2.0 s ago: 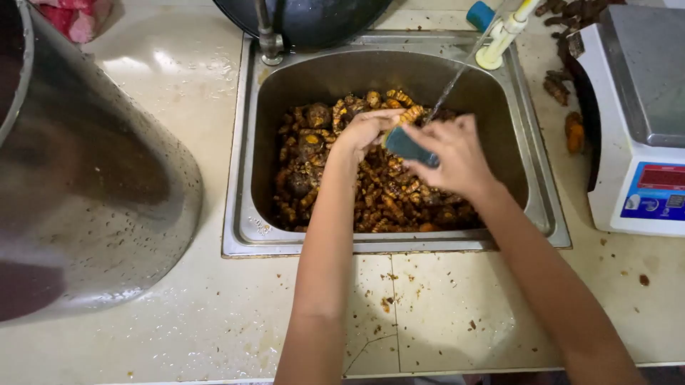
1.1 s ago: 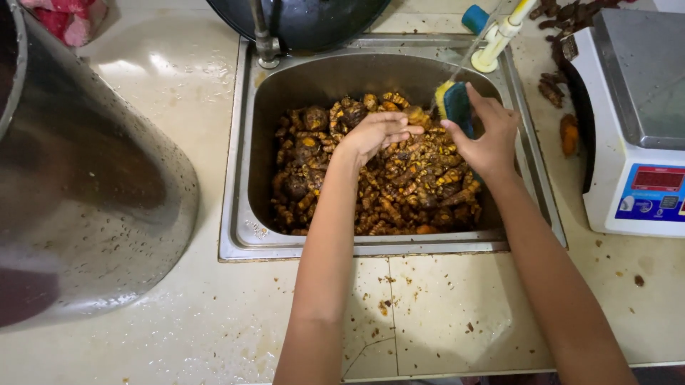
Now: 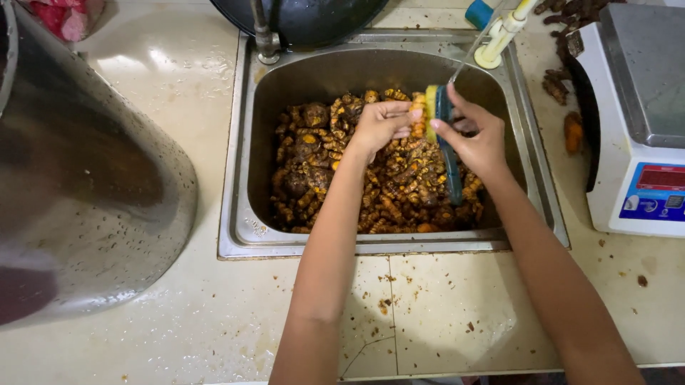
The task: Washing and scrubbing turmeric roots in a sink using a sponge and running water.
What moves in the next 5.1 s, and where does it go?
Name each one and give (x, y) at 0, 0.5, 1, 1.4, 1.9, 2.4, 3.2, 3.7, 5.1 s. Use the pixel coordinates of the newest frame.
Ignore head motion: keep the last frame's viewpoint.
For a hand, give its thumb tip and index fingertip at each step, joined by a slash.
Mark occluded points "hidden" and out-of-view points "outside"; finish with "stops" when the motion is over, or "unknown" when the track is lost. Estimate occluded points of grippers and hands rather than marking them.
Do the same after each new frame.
teal scrub brush with yellow bristles: (444, 130) (449, 124) (436, 123) (427, 125) (411, 147) (410, 135) (428, 127) (422, 132) (442, 120)
ridged orange turmeric root: (418, 113) (424, 118) (412, 106) (391, 137) hidden hidden (389, 139) hidden (401, 127)
left hand: (420, 113)/(413, 105) (427, 120)/(424, 108) (414, 109)/(412, 96) (404, 129)/(404, 124) (396, 138)/(393, 134) (394, 129)/(390, 128) (398, 129)/(398, 125) (395, 123)/(398, 119) (404, 121)/(402, 116)
right hand: (430, 124)/(449, 87) (441, 121)/(454, 93) (427, 129)/(435, 104) (420, 138)/(412, 138) (401, 158)/(372, 153) (401, 142)/(373, 134) (422, 139)/(395, 131) (419, 143)/(393, 128) (443, 132)/(433, 111)

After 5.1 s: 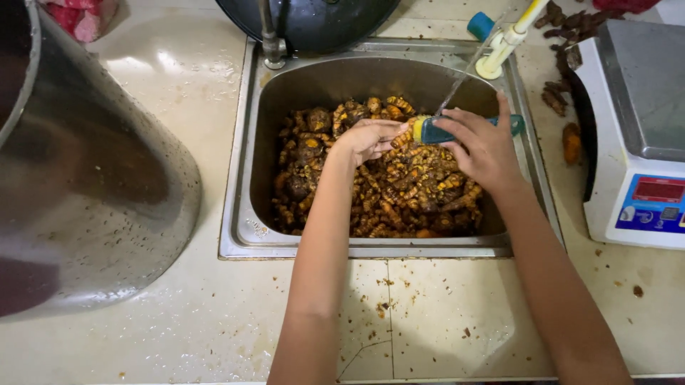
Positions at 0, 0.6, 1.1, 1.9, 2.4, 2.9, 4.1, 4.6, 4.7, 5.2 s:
teal scrub brush with yellow bristles: (444, 129) (434, 141) (449, 116) (442, 116) (444, 114) (436, 115) (449, 120) (424, 140) (440, 129) (434, 126)
ridged orange turmeric root: (404, 135) (415, 122) (431, 107) (414, 120) (416, 117) (409, 113) (425, 118) (405, 100) (418, 113) (410, 103)
left hand: (407, 129)/(405, 124) (416, 131)/(414, 111) (433, 121)/(428, 96) (416, 130)/(421, 109) (418, 128)/(419, 109) (412, 125)/(413, 104) (423, 112)/(427, 104) (408, 112)/(407, 98) (419, 125)/(420, 106) (410, 116)/(408, 97)
right hand: (444, 141)/(436, 120) (426, 152)/(413, 146) (440, 133)/(463, 91) (439, 136)/(451, 93) (439, 132)/(451, 93) (428, 136)/(437, 98) (442, 123)/(471, 87) (416, 146)/(428, 98) (431, 132)/(450, 91) (421, 137)/(432, 105)

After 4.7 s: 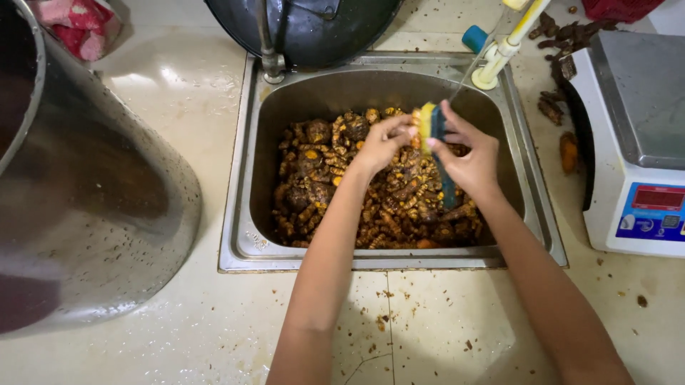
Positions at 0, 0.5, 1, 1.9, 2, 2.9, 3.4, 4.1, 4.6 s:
teal scrub brush with yellow bristles: (437, 139) (430, 137) (416, 151) (416, 147) (434, 131) (425, 144) (419, 150) (448, 134) (476, 124)
ridged orange turmeric root: (415, 124) (407, 114) (402, 113) (403, 112) (407, 130) (411, 119) (409, 121) (409, 126) (423, 121)
left hand: (417, 135)/(416, 117) (407, 126)/(405, 108) (396, 118)/(396, 100) (397, 116)/(397, 104) (406, 124)/(405, 110) (406, 121)/(404, 113) (401, 124)/(399, 117) (401, 125)/(401, 120) (424, 133)/(415, 118)
right hand: (428, 143)/(445, 102) (418, 147)/(428, 116) (402, 164)/(405, 135) (406, 164)/(404, 140) (425, 146)/(429, 120) (419, 158)/(415, 137) (414, 163)/(407, 141) (440, 149)/(444, 121) (460, 125)/(479, 97)

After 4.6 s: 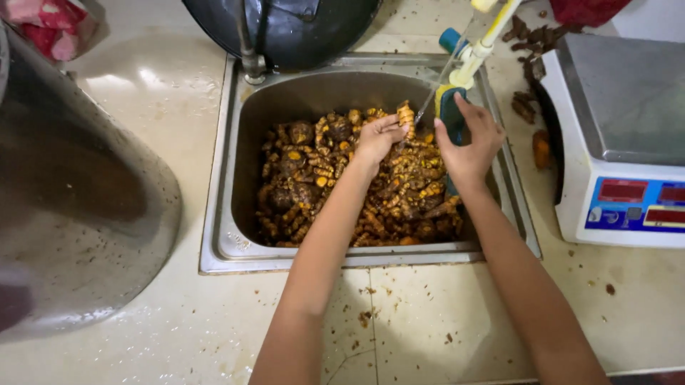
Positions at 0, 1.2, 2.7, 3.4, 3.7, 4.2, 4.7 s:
teal scrub brush with yellow bristles: (454, 120) (412, 145) (434, 131) (446, 129) (432, 136) (435, 132) (429, 138)
left hand: (406, 131)/(398, 117) (385, 117)/(387, 115) (402, 132)/(401, 116) (407, 131)/(406, 121) (409, 138)/(406, 122) (408, 135)/(408, 119) (401, 134)/(401, 119)
right hand: (439, 121)/(456, 94) (404, 160)/(402, 135) (425, 138)/(427, 113) (433, 129)/(443, 104) (419, 148)/(422, 120) (425, 141)/(428, 115) (419, 148)/(420, 123)

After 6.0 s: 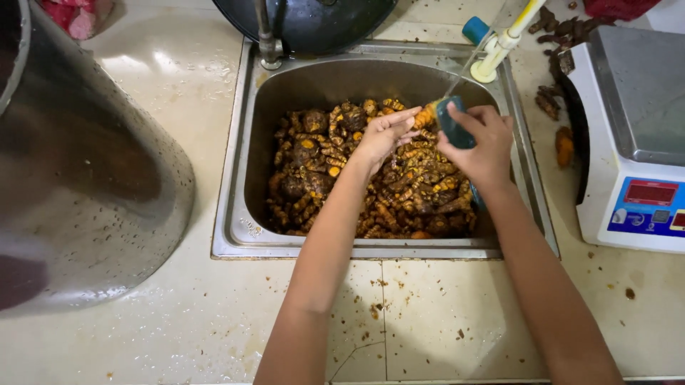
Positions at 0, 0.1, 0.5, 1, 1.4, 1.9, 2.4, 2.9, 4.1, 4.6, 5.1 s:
teal scrub brush with yellow bristles: (456, 125) (439, 137) (448, 130) (476, 127) (463, 122) (443, 120) (443, 119) (454, 107) (444, 116) (437, 119) (428, 134)
ridged orange turmeric root: (426, 115) (426, 113) (424, 111) (430, 112) (431, 113) (426, 102) (416, 95) (410, 83) (418, 92) (423, 107) (414, 91)
left hand: (414, 121)/(418, 109) (411, 118)/(414, 107) (412, 117)/(415, 105) (410, 116)/(421, 104) (422, 119)/(425, 103) (416, 123)/(414, 106) (411, 108)/(407, 95) (403, 92)/(402, 82) (412, 105)/(412, 77) (425, 120)/(422, 98) (407, 98)/(407, 76)
right hand: (444, 137)/(448, 112) (430, 152)/(428, 128) (433, 138)/(438, 113) (464, 116)/(483, 89) (450, 121)/(468, 94) (434, 134)/(437, 110) (433, 132)/(438, 112) (445, 120)/(449, 97) (433, 132)/(456, 99) (431, 130)/(457, 94) (419, 144)/(435, 108)

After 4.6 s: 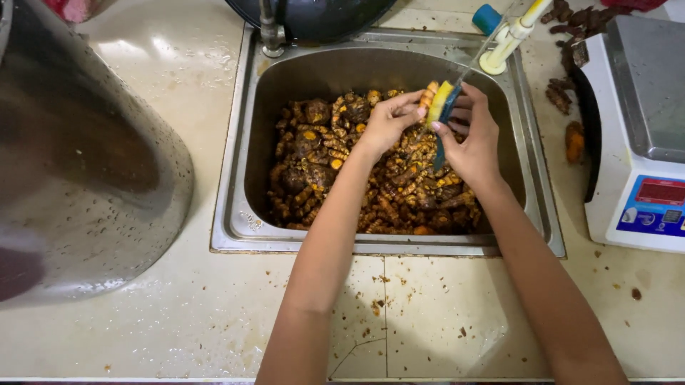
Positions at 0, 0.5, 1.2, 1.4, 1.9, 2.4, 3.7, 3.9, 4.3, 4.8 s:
teal scrub brush with yellow bristles: (443, 111) (432, 126) (464, 107) (475, 103) (500, 92) (500, 93) (427, 122) (413, 145) (417, 134) (424, 129)
ridged orange turmeric root: (428, 98) (420, 81) (445, 75) (463, 58) (487, 60) (455, 78) (399, 110) (404, 121) (399, 129) (400, 134)
left hand: (430, 112)/(427, 89) (412, 89)/(412, 65) (447, 90)/(436, 69) (464, 72)/(452, 56) (477, 53)/(485, 67) (448, 67)/(455, 64) (404, 105)/(397, 112) (410, 117)/(402, 125) (396, 122)/(386, 129) (405, 123)/(394, 129)
right hand: (436, 122)/(465, 84) (423, 137)/(440, 99) (455, 106)/(494, 79) (466, 102)/(507, 79) (493, 93)/(541, 76) (491, 94)/(538, 71) (429, 137)/(424, 119) (400, 156)/(387, 154) (407, 154)/(388, 146) (419, 147)/(405, 137)

